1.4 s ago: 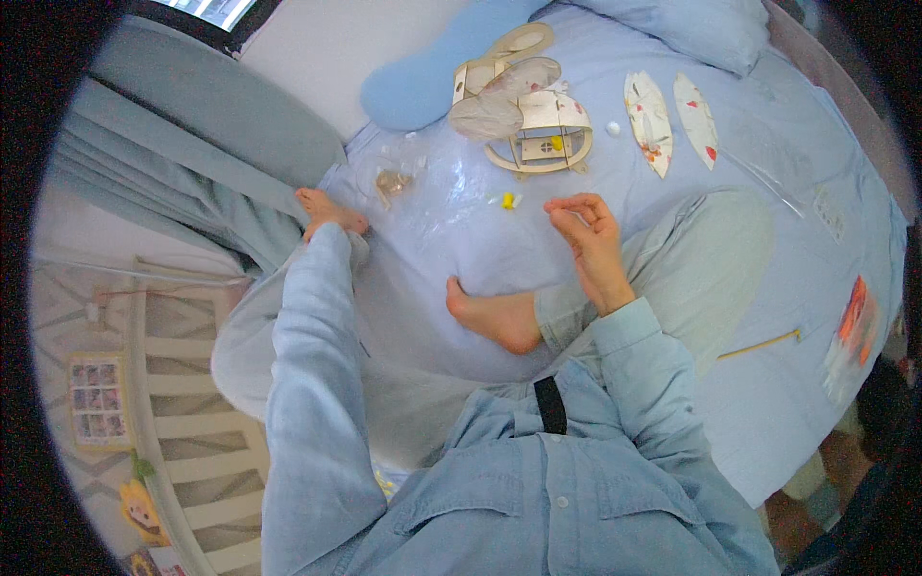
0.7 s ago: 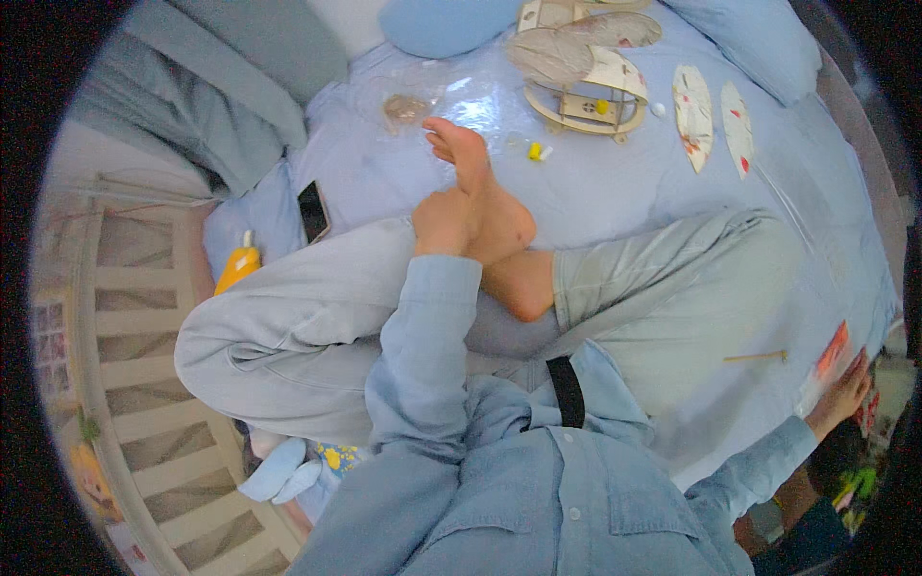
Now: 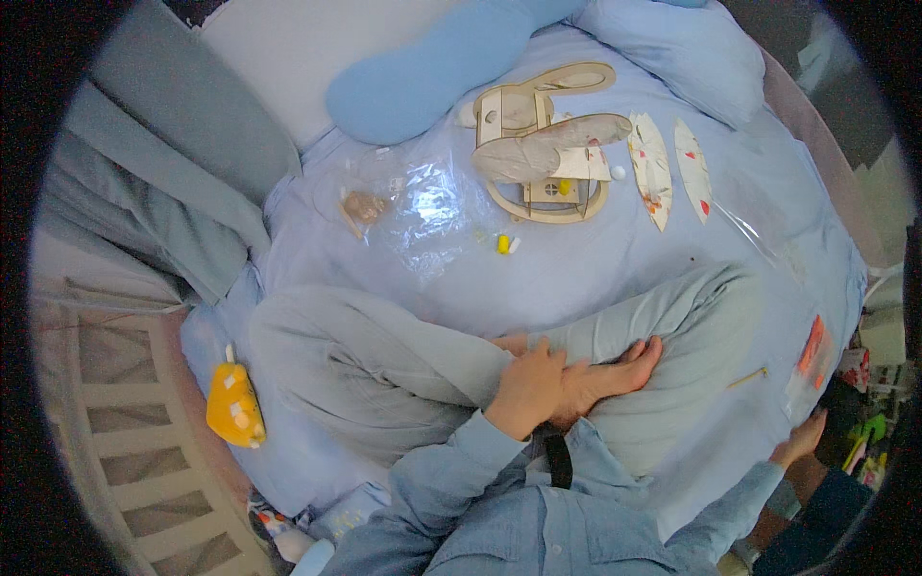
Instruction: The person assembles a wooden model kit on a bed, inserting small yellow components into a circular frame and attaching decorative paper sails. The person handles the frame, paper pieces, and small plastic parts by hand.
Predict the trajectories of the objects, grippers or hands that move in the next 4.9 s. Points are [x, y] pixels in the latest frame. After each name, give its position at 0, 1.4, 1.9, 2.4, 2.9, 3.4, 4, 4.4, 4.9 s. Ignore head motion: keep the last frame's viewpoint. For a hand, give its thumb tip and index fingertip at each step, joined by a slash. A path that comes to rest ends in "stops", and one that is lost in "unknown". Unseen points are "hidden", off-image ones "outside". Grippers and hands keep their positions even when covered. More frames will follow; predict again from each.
left hand: [571, 367]/[556, 359] [462, 215]/[452, 204] [491, 206]/[486, 195] [490, 186]/[499, 189] [500, 183]/[514, 192] [495, 186]/[510, 192] [507, 203]/[513, 201] [515, 201]/[522, 202] [518, 212]/[522, 208]
right hand: [822, 415]/[822, 405] [640, 191]/[666, 173] [642, 190]/[672, 176] [619, 156]/[606, 157] [617, 156]/[609, 146] [611, 158]/[602, 156] [639, 180]/[666, 168] [646, 193]/[671, 182] [660, 190]/[675, 170]

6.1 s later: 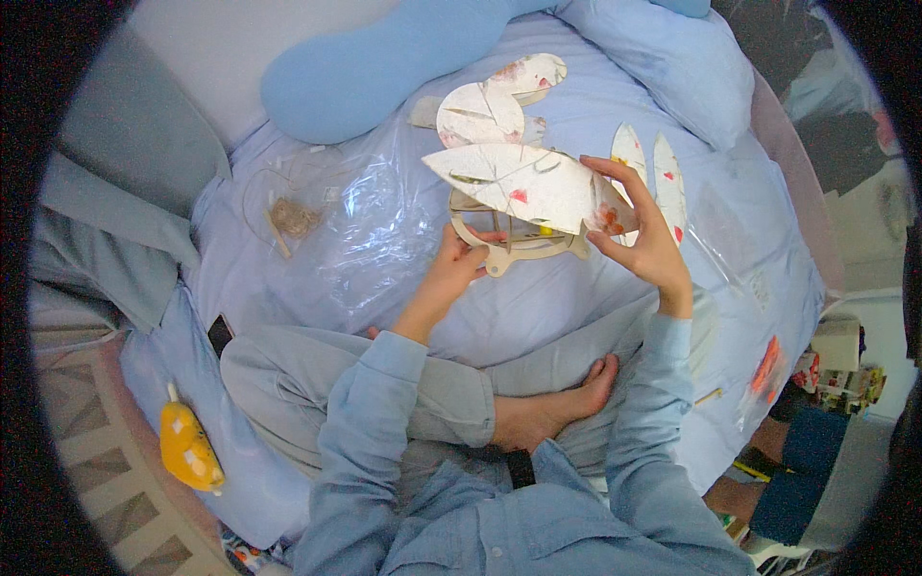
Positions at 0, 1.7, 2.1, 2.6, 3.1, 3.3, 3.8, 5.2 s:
wooden rabbit lantern frame: [507, 141] [500, 155] stops
leaf-shaped paper with orange flower: [530, 186] [502, 185] [491, 186] [486, 185] [489, 186] [492, 184] [505, 190] [511, 191]
left hand: [486, 248]/[479, 226] [478, 213]/[478, 222] [474, 211]/[480, 220] [475, 205]/[485, 215] [470, 214]/[435, 206] [493, 217]/[484, 180] [496, 224]/[495, 179] [500, 226]/[503, 186]
right hand: [598, 235]/[594, 165] [528, 221]/[529, 185] [512, 223]/[499, 192] [514, 224]/[494, 192] [511, 223]/[499, 186] [510, 223]/[502, 183] [515, 220]/[513, 173] [543, 211]/[520, 171]

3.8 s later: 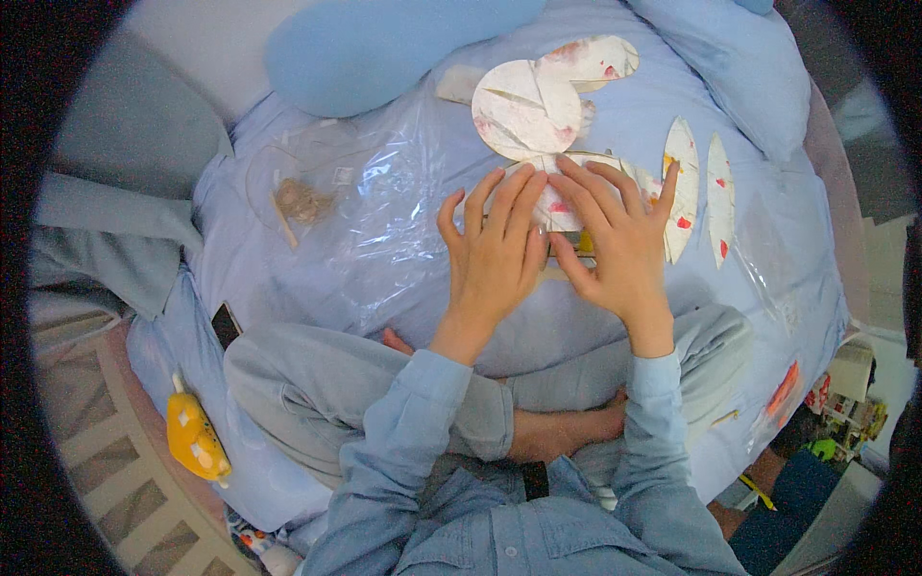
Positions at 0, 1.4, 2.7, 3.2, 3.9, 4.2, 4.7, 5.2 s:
left hand: [533, 232]/[537, 179] [539, 237]/[547, 191] [511, 215]/[552, 190] [520, 214]/[550, 187] [510, 210]/[545, 190] [509, 213]/[544, 189] [514, 215]/[545, 191] [553, 241]/[555, 211]
right hand: [558, 234]/[561, 178] [592, 225]/[570, 176] [592, 205]/[573, 173] [591, 199]/[576, 170] [585, 203]/[569, 178] [585, 201]/[567, 176] [586, 202]/[567, 179] [594, 205]/[569, 178]

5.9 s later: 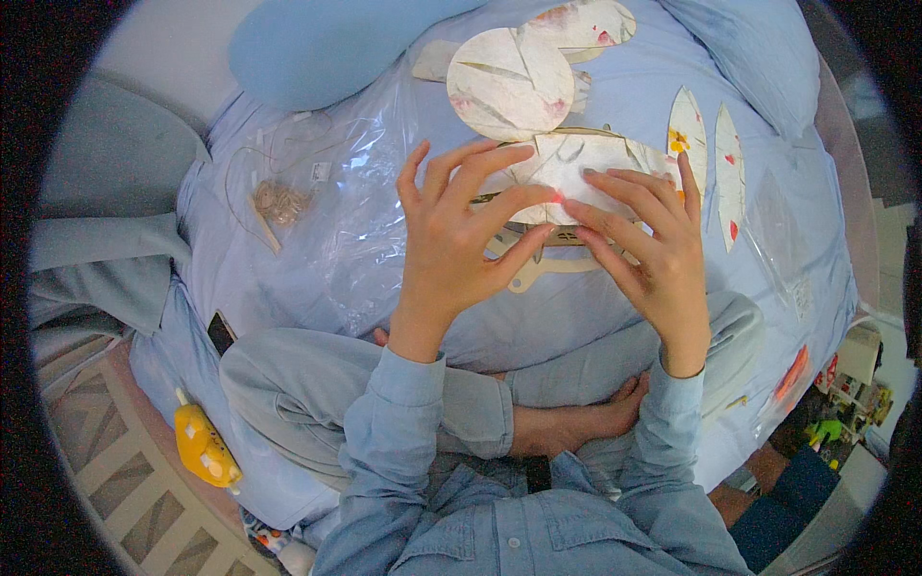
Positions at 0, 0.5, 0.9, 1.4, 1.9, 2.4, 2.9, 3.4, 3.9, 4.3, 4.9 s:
wooden rabbit lantern frame: [530, 132] [530, 125] [554, 156] [529, 120] [522, 123] [524, 122] [529, 105] [529, 108] [534, 107] [535, 115] [522, 115]
leaf-shaped paper with orange flower: [559, 176] [546, 169] [639, 103] [552, 167] [542, 167] [548, 172] [544, 158] [549, 166] [553, 172] [543, 177] [535, 200]
left hand: [538, 226]/[544, 197] [548, 243]/[527, 224] [552, 243]/[538, 219] [548, 239]/[527, 221] [534, 222]/[499, 195] [520, 217]/[517, 202] [458, 202]/[467, 193] [435, 202]/[463, 205] [446, 208]/[469, 204] [458, 212]/[472, 194] [449, 228]/[443, 187]
right hand: [592, 234]/[577, 208] [592, 220]/[584, 190] [663, 179]/[674, 154] [584, 217]/[581, 188] [574, 221]/[576, 190] [672, 186]/[675, 165] [698, 168]/[671, 167] [688, 178]/[657, 193] [675, 188]/[659, 208] [650, 202]/[638, 220] [659, 223]/[646, 231]

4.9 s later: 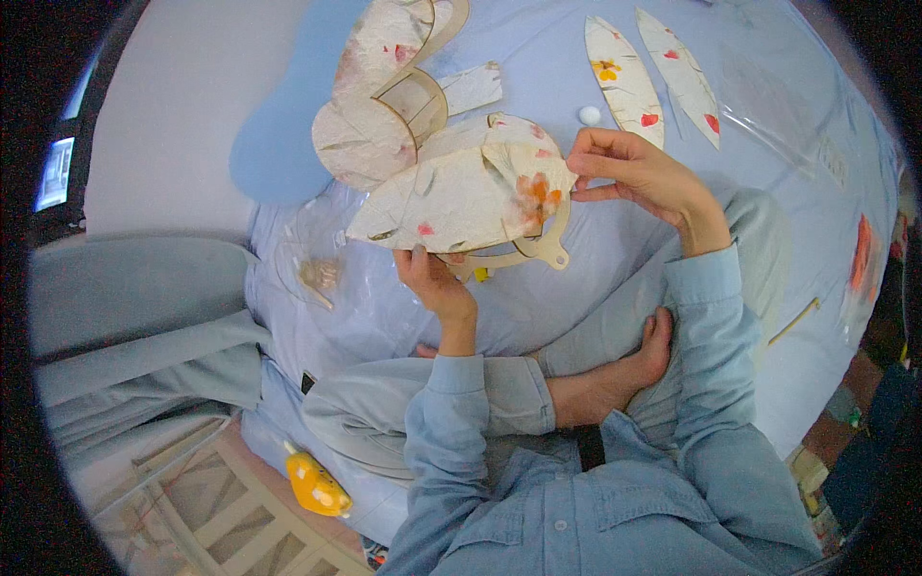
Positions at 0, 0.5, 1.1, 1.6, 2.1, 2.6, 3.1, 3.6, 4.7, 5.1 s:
wooden rabbit lantern frame: [435, 135] [401, 133] [414, 126] [470, 113] [493, 114] [483, 117] [490, 118] [499, 113] [513, 120] [476, 141]
leaf-shaped paper with orange flower: [464, 197] [445, 219] [445, 193] [513, 168] [524, 169] [515, 173] [508, 179] [520, 159] [638, 120] hidden
left hand: [418, 247]/[409, 218] [387, 269]/[378, 234] [441, 239]/[426, 221] [504, 217]/[480, 195] [516, 215]/[479, 199] [496, 215]/[465, 206] [469, 212]/[439, 207] [478, 218]/[426, 197] [517, 238]/[502, 209] [567, 259]/[557, 236]
right hand: [573, 161]/[573, 173] [568, 176]/[572, 173] [558, 137]/[551, 139] [570, 116]/[542, 139] [544, 147]/[541, 135] [525, 153]/[534, 136] [515, 168]/[542, 127] [527, 146]/[541, 124] [604, 133]/[570, 126] unknown

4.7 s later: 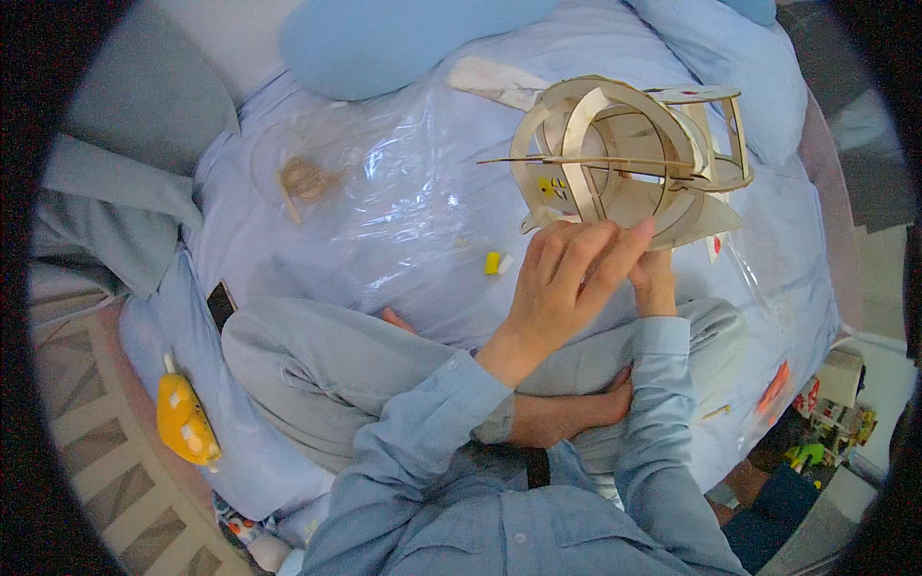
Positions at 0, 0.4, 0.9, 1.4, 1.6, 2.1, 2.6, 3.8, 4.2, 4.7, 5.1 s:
wooden rabbit lantern frame: [622, 161] [650, 169] [667, 178] [670, 183] [674, 174] [641, 160] [597, 148] [573, 132] [599, 130] [554, 160] [558, 173]
leaf-shaped paper with orange flower: [691, 219] hidden hidden hidden hidden [609, 223] [559, 227] [627, 304] stops
small yellow cylindrical part: [493, 262] [493, 262] [493, 262] [493, 262] [493, 262] [493, 262] [493, 262] [493, 262] [493, 262] [498, 270] [473, 212]
left hand: [611, 256]/[636, 229] [653, 293]/[680, 274] [665, 307]/[695, 296] [639, 330]/[652, 308] [603, 284]/[605, 257] [544, 226]/[545, 190] [511, 219]/[507, 188] [526, 202]/[527, 192] [507, 197]/[497, 166] [500, 271]/[488, 256] [474, 216]/[475, 187]

